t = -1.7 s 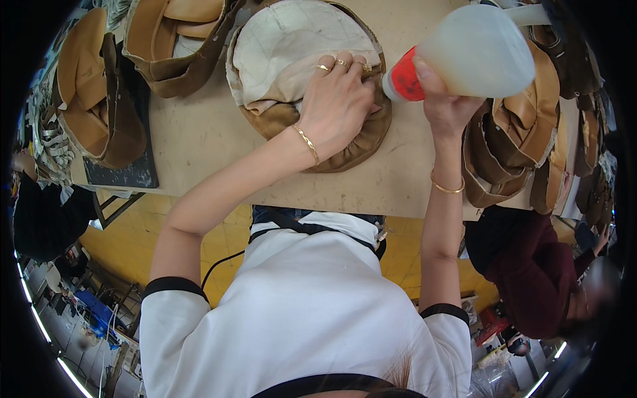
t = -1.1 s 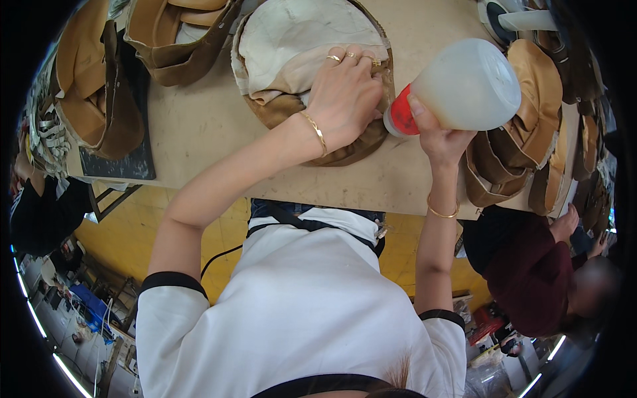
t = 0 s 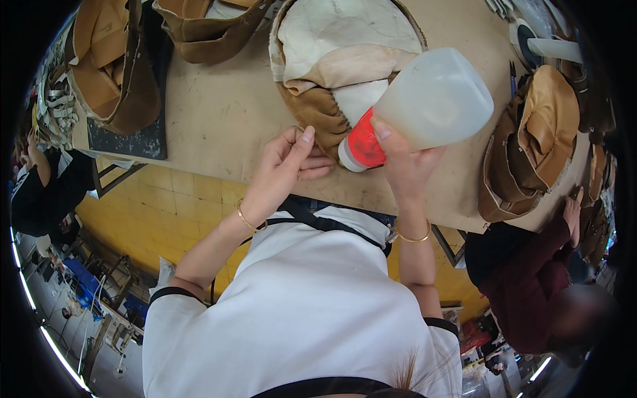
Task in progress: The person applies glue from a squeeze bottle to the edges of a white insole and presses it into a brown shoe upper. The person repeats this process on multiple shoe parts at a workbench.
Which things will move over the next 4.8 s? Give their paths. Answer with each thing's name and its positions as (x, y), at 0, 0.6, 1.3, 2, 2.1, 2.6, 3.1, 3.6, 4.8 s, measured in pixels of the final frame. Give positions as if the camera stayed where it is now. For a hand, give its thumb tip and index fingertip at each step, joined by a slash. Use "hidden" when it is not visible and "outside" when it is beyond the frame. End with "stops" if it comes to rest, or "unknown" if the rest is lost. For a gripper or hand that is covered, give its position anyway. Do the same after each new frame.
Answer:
glue squeeze bottle with red label: (415, 109) (438, 94) (406, 74) (420, 136) (446, 147) (510, 181) (519, 199) (518, 192) (536, 214)
brown shoe upper with tan and white lining: (343, 78) (339, 68) (339, 68) (339, 68) (339, 68) (361, 75) (365, 82) (371, 86) outside
left hand: (309, 128)/(314, 150) (237, 99)/(266, 105) (228, 90)/(268, 86) (232, 80)/(255, 69) (252, 72)/(234, 53) outside (406, 169)/(443, 131) (427, 162)/(407, 138) unknown
right hand: (381, 121)/(397, 104) (383, 85)/(411, 71) (329, 80)/(367, 51) (370, 148)/(393, 122) (409, 154)/(426, 132) (518, 185)/(510, 165) (527, 207)/(520, 180) (530, 202)/(523, 179) (549, 226)/(544, 201)

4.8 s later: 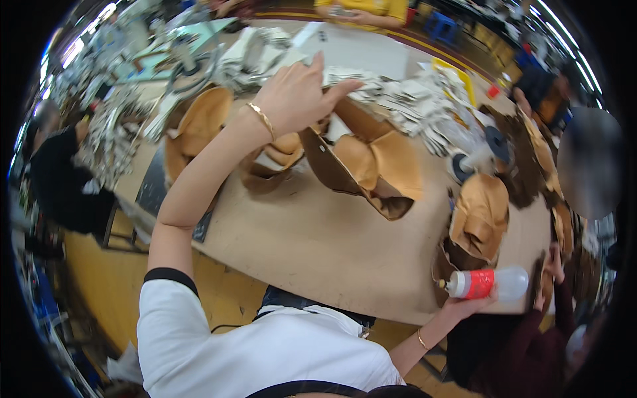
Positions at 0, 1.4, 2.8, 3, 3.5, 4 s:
glue squeeze bottle with red label: (486, 285) (485, 336) (490, 295) (483, 295) (482, 303) (482, 300)
brown shoe upper with tan and white lining: (360, 159) (394, 140) stops
brown shoe upper with tan and white lining: (480, 217) (481, 221) (386, 238) stops
left hand: (354, 85)/(311, 61) (516, 226)/(497, 227) (386, 243)/(380, 245) (410, 239)/(389, 245) (424, 238)/(440, 220) (424, 249)/(438, 221)
right hand: (498, 285)/(492, 274) (495, 340)/(493, 330) (502, 295)/(493, 280) (495, 297)/(486, 280) (493, 306)/(485, 289) (492, 301)/(484, 283)

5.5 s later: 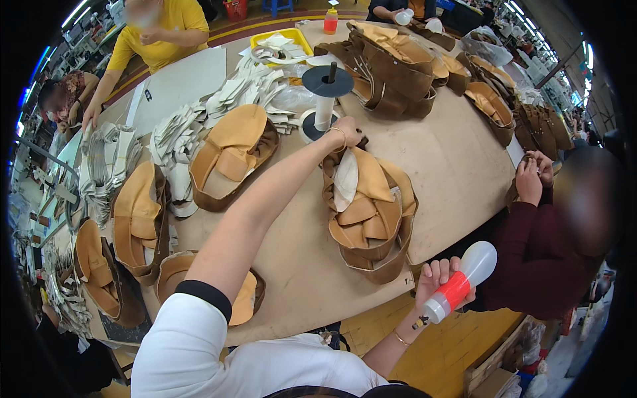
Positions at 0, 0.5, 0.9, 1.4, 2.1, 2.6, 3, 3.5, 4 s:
glue squeeze bottle with red label: (460, 283) (445, 267) (349, 253) (273, 260) (339, 273) (322, 230) (287, 224) (266, 245) (278, 242)
brown shoe upper with tan and white lining: (224, 287) (224, 287) (224, 287) (204, 288) (246, 258) (260, 252) stops
left hand: (362, 136)/(351, 135) (377, 156)/(352, 129) (276, 277)/(257, 247) (225, 287)/(206, 264) (255, 273)/(254, 266) (255, 251)/(261, 235) stops
right hand: (474, 290)/(457, 269) (463, 272)/(439, 248) (361, 253)/(332, 244) (271, 258)/(264, 264) (339, 279)/(329, 260) (309, 229)/(317, 214) (261, 227)/(277, 215) (242, 252)/(255, 233) (252, 249)/(270, 229)

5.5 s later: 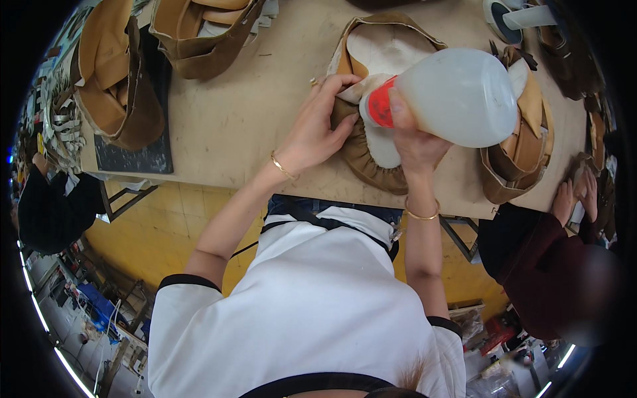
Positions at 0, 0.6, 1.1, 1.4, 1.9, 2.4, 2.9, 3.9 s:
glue squeeze bottle with red label: (441, 99) (446, 156) (503, 154) (510, 139) (498, 101) (467, 85) (480, 144) (465, 175)
brown shoe upper with tan and white lining: (383, 102) (392, 103) (399, 94) (401, 94) (399, 98) (398, 101) (404, 101) (401, 96)
left hand: (352, 115)/(357, 79) (356, 114)/(355, 78) (359, 101)/(369, 71) (400, 114)/(398, 108) (398, 128)/(397, 117) (398, 122)/(390, 117) (397, 121)/(393, 115) (396, 131)/(399, 114)
right hand: (385, 93)/(411, 80) (389, 154)/(408, 134) (487, 141)/(502, 135) (499, 128)/(505, 122) (460, 89)/(484, 83) (425, 91)/(447, 76) (428, 143)/(446, 125) (421, 160)/(452, 150)

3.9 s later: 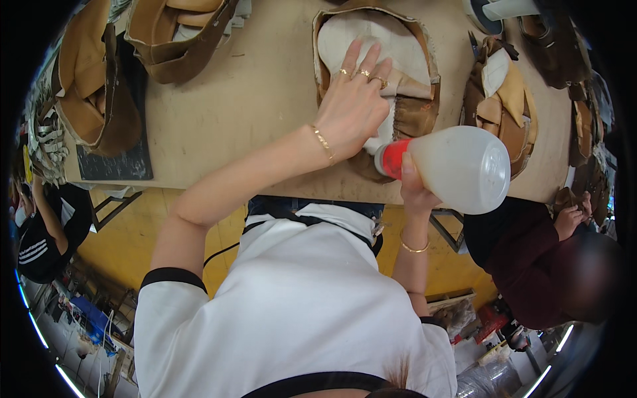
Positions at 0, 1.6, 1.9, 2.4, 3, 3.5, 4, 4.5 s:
glue squeeze bottle with red label: (445, 166) (443, 109) (448, 122) (422, 136) (435, 147) (429, 141) (455, 120) (476, 115)
brown shoe upper with tan and white lining: (376, 90) (360, 90) (366, 96) (365, 97) (363, 106) stops
left hand: (372, 125)/(375, 108) (338, 61)/(337, 61) (346, 49)/(352, 66) (348, 49)/(356, 66) (348, 65)/(342, 82) (354, 40)/(372, 54) (354, 45)/(370, 61) (355, 40)/(372, 56)
right hand: (398, 154)/(430, 142) (389, 91)/(430, 84) (394, 99)/(420, 84) (371, 122)/(400, 100) (382, 134)/(427, 106) (366, 121)/(402, 104) (397, 96)/(444, 80) (434, 83)/(459, 78)

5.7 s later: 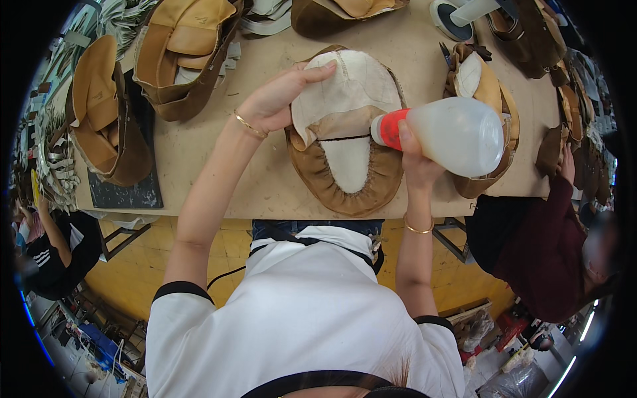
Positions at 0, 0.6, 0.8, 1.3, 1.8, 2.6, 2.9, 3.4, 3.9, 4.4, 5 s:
glue squeeze bottle with red label: (441, 134) (447, 137) (441, 125) (472, 131) (439, 147) (438, 155) (443, 146) (410, 162) (413, 158) (423, 154) (439, 141)
brown shoe upper with tan and white lining: (347, 131) (350, 132) (349, 130) (349, 127) (355, 127) (363, 133) (367, 132) (367, 127) (368, 127) (368, 126) (366, 133)
left hand: (335, 63)/(352, 70) (325, 61)/(344, 67) (328, 61)/(348, 68) (321, 70)/(337, 73) (327, 96)/(324, 115) (319, 159)/(318, 145) (332, 120)/(320, 127) (331, 116)/(325, 131) (331, 117)/(329, 135) (331, 117)/(333, 134) (320, 118)/(339, 131)
right hand: (395, 124)/(416, 113) (391, 130)/(410, 118) (401, 124)/(421, 114) (482, 130)/(469, 114) (423, 152)/(435, 115) (437, 162)/(435, 123) (436, 154)/(438, 118) (366, 156)/(398, 135) (367, 155)/(387, 125) (376, 148)/(408, 116) (393, 130)/(433, 105)

